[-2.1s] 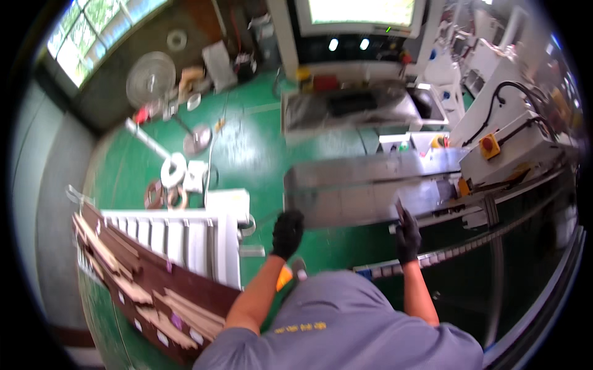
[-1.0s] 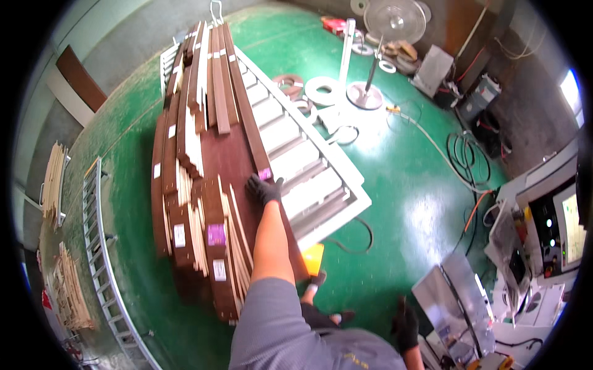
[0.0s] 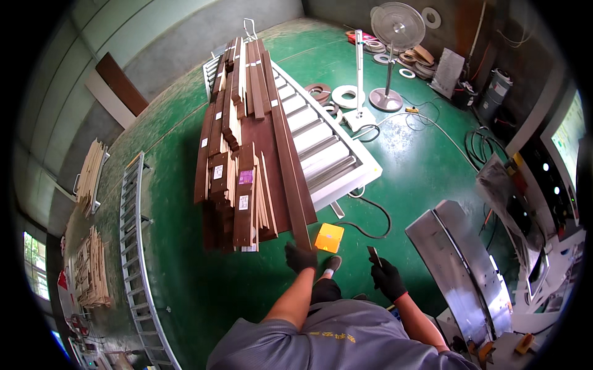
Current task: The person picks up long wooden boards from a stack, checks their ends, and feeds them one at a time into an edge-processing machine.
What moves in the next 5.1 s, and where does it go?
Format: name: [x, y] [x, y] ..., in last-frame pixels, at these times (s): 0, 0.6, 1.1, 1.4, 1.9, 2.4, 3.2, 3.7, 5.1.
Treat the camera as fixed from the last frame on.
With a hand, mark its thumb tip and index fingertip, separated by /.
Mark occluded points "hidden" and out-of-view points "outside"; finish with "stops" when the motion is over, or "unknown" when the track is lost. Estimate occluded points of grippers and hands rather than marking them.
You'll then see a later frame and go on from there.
long brown board with purple sticker: [283, 148] [276, 155] [287, 205] [289, 162] [288, 137] [293, 152] [387, 197] [417, 196] [471, 263]
small flat metal scraper blade: [374, 255] [370, 267] [355, 237] [327, 228] [312, 201] [319, 210] hidden hidden [464, 311]
left hand: [315, 248]/[294, 247] [316, 246]/[302, 242] [280, 230]/[284, 217] [257, 185]/[269, 170] [243, 168]/[253, 155] [252, 178]/[267, 177] [380, 250]/[360, 219] [333, 122]/[340, 125] [391, 191]/[390, 198]
right hand: [376, 267]/[373, 261] [375, 278]/[373, 269] [350, 238]/[343, 212] [313, 221]/[314, 184] [298, 204]/[300, 160] [308, 217]/[314, 172] [398, 270]/[400, 254] [453, 281]/[456, 278] [463, 293]/[464, 317]

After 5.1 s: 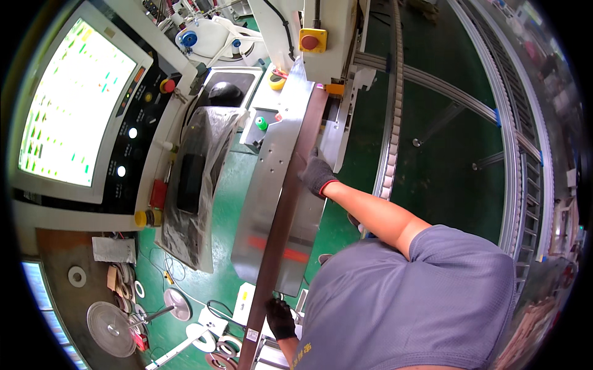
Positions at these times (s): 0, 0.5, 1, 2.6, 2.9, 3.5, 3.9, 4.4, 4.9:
long brown board with purple sticker: [281, 231] [291, 185] [297, 154] [286, 194] [284, 190] [294, 175] [299, 159] [322, 100] hidden
small flat metal scraper blade: [314, 154] hidden hidden [320, 136] [319, 134] [316, 127] hidden hidden hidden
left hand: [266, 305]/[272, 304] [276, 270]/[282, 261] [286, 227]/[299, 220] [266, 272]/[277, 262] [278, 249]/[287, 239] [266, 281]/[276, 271] [283, 239]/[292, 231] [275, 313]/[271, 312] [311, 362]/outside
right hand: [300, 174]/[319, 146] [314, 122]/[327, 102] [287, 196]/[296, 171] [307, 144]/[323, 130] [295, 201]/[303, 175] [312, 130]/[326, 113] [296, 203]/[304, 175] [317, 120]/[313, 116] [291, 217]/[284, 214]

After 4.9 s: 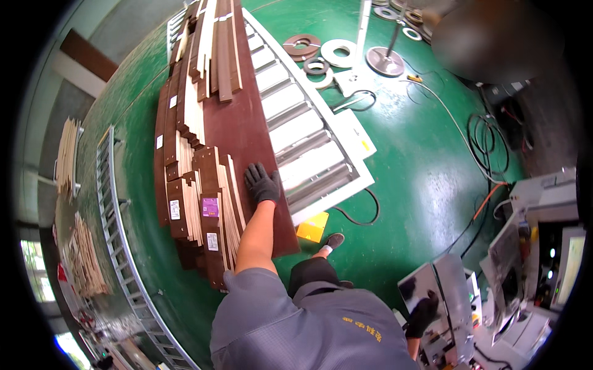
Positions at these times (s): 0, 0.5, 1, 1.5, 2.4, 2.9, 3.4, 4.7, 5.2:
long narrow brown board: [233, 37] [233, 37] [236, 44] [233, 48] [244, 110] [244, 150] [255, 171] [246, 364] [303, 360]
long narrow brown board: [223, 44] [223, 44] [228, 41] [225, 43] [176, 110] [168, 277] [236, 368] stops
left hand: [274, 173]/[257, 163] [258, 114]/[238, 105] [246, 78]/[221, 71] [243, 92]/[221, 84] [281, 198]/[262, 186] [300, 245]/[278, 234] [306, 273]/[309, 273] unknown
right hand: [426, 301]/[429, 293] [352, 140]/[355, 135] [352, 146]/[355, 142] [350, 142]/[353, 138] [353, 167]/[354, 155] [368, 263]/[367, 253] [368, 271]/[364, 259] outside outside

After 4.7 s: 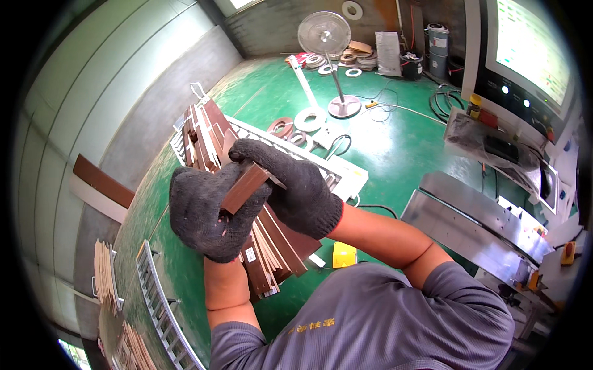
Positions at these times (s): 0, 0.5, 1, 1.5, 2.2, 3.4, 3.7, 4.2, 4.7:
long narrow brown board: [236, 166] [263, 171] [352, 223] [421, 218] [437, 209] [467, 223] [478, 226] [479, 228] [480, 232]
left hand: [266, 183]/[239, 173] [309, 223]/[289, 199] [301, 173]/[300, 174] [326, 158]/[335, 161] [362, 168]/[368, 172] [436, 211]/[439, 217] [422, 198]/[422, 206] [422, 195]/[428, 205] [428, 203]/[432, 213]
right hand: [254, 185]/[240, 152] [293, 210]/[298, 152] [504, 311]/[507, 299] [488, 267]/[492, 270] [476, 235]/[490, 252] [473, 230]/[487, 246] [492, 237]/[499, 246] [449, 218]/[462, 213] [489, 238]/[499, 252]

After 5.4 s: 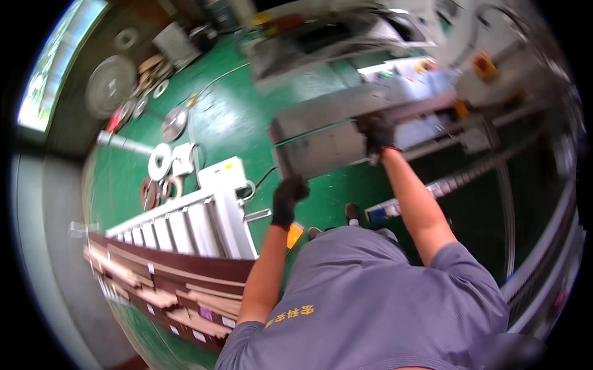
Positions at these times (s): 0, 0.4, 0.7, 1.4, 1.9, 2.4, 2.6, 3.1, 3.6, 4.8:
long narrow brown board: [171, 276] [171, 276] [171, 276] [150, 318] [145, 305] [161, 281] [160, 281] [202, 231] [289, 191] [321, 141]
small flat metal scraper blade: hidden hidden hidden hidden [156, 343] [150, 312] [170, 300] hidden hidden [393, 130]
left hand: [294, 182]/[300, 181] [286, 268]/[293, 270] [272, 278]/[279, 272] [184, 364]/[175, 369] outside [178, 336]/[155, 355] [177, 327]/[155, 342] [151, 288]/[144, 273] [187, 206]/[192, 199] [205, 181]/[213, 178]
right hand: [371, 118]/[369, 117] [418, 103]/[417, 105] [393, 112]/[390, 114] [196, 295]/[162, 306] [151, 343]/[120, 356] [167, 316]/[115, 317] [169, 301]/[125, 307] [295, 199]/[270, 181] [433, 134]/[424, 126] [373, 128]/[400, 131]

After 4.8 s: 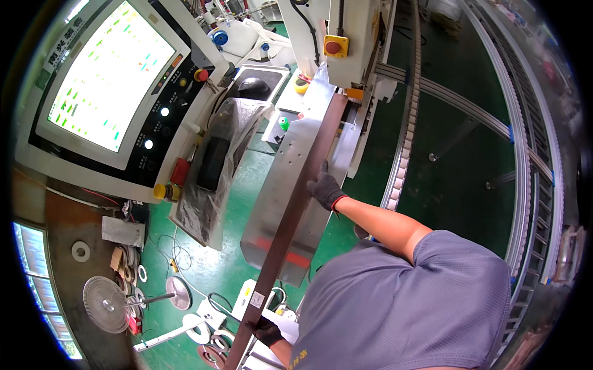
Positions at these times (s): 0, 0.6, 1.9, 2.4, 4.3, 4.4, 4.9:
long narrow brown board: [288, 222] [292, 204] [291, 221] [301, 202] hidden hidden hidden
small flat metal scraper blade: [324, 167] hidden hidden [350, 193] [335, 228] [328, 245] hidden
left hand: [244, 324]/[247, 317] [272, 302]/[275, 301] [279, 291]/[284, 285] [285, 253]/[294, 254] outside outside outside
right hand: [310, 183]/[329, 161] [327, 135]/[337, 119] [332, 134]/[334, 127] [317, 178]/[317, 167] [300, 214]/[294, 207] [294, 235]/[288, 230] [290, 257]/[284, 254]

